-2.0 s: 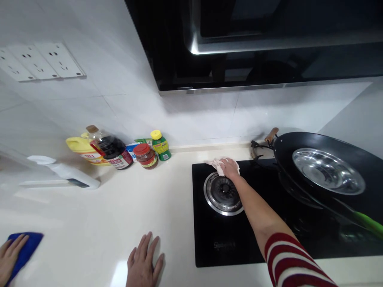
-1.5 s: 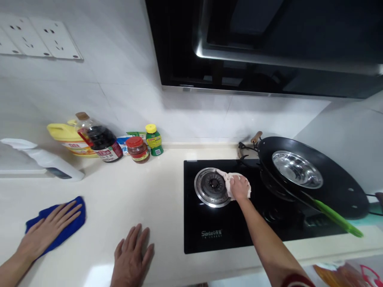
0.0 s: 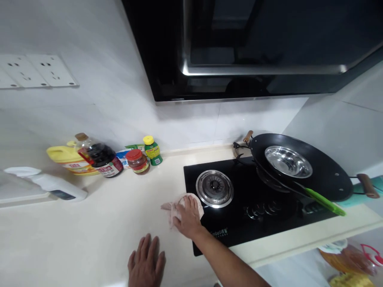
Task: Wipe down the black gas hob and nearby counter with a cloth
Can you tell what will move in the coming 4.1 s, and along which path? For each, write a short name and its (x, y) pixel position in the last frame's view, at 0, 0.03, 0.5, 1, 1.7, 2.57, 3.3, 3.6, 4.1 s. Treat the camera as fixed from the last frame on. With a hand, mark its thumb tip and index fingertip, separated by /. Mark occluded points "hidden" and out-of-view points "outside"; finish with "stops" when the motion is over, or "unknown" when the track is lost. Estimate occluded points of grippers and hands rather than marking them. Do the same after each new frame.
pale pink cleaning cloth: (186, 210) (185, 212) (183, 228) (188, 212) (181, 165) hidden (171, 162) (206, 155) (206, 158)
left hand: (159, 254)/(156, 239) (159, 254)/(156, 238) (172, 238)/(170, 223) (204, 221)/(199, 204) (190, 165)/(187, 160) unknown
right hand: (173, 219)/(175, 206) (173, 222)/(174, 209) (228, 208)/(231, 202) (228, 209)/(232, 202) stops

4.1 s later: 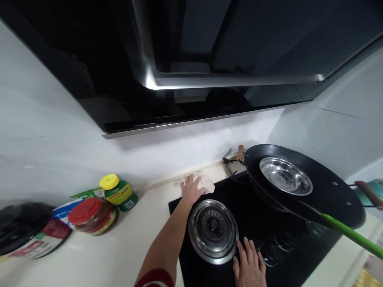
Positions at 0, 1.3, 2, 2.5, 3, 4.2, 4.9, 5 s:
pale pink cleaning cloth: (197, 184) (100, 270) outside outside (114, 266) (158, 214) outside outside
left hand: (203, 189)/(199, 178) (105, 277)/(100, 260) outside outside (127, 259)/(123, 249) (167, 209)/(161, 202) outside outside

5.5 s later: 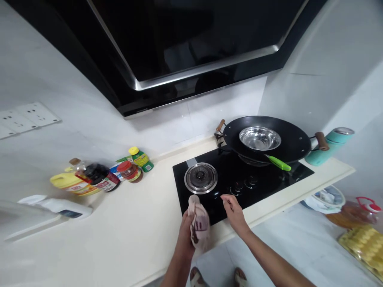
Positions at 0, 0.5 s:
pale pink cleaning cloth: (199, 224) (212, 203)
left hand: (194, 212)/(197, 209) (173, 221)/(173, 217)
right hand: (224, 199)/(220, 197) (214, 204)/(213, 191)

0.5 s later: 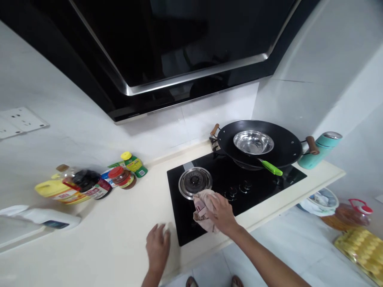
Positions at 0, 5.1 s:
pale pink cleaning cloth: (206, 210) (215, 180)
left hand: (166, 230)/(166, 226) (154, 241)/(152, 230)
right hand: (208, 211)/(207, 198) (220, 184)/(216, 172)

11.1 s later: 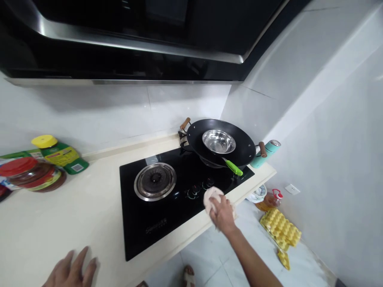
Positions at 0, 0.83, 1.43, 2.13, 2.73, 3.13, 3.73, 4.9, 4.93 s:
pale pink cleaning cloth: (216, 203) (228, 199) (141, 273) (179, 218) (177, 198) (137, 235) (191, 219) (174, 211) (175, 206)
right hand: (213, 209)/(209, 199) (223, 199)/(230, 192) outside/(131, 263) (186, 208)/(191, 196) (170, 195)/(176, 183) (125, 242)/(131, 221) (188, 221)/(192, 207) (172, 205)/(173, 193) (172, 202)/(174, 190)

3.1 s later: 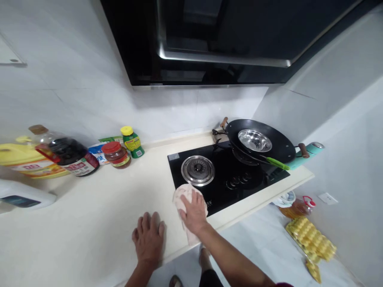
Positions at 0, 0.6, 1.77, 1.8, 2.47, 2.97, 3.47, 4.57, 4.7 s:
pale pink cleaning cloth: (189, 207) (232, 203) (214, 195) (214, 191) (198, 152) (172, 168) (202, 200) (164, 234) (169, 232)
right hand: (181, 211)/(183, 196) (229, 204)/(232, 193) (212, 190)/(212, 180) (212, 187)/(212, 178) (194, 154)/(194, 148) (167, 170)/(166, 162) (199, 203)/(196, 192) (178, 213)/(175, 204) (202, 191)/(202, 185)

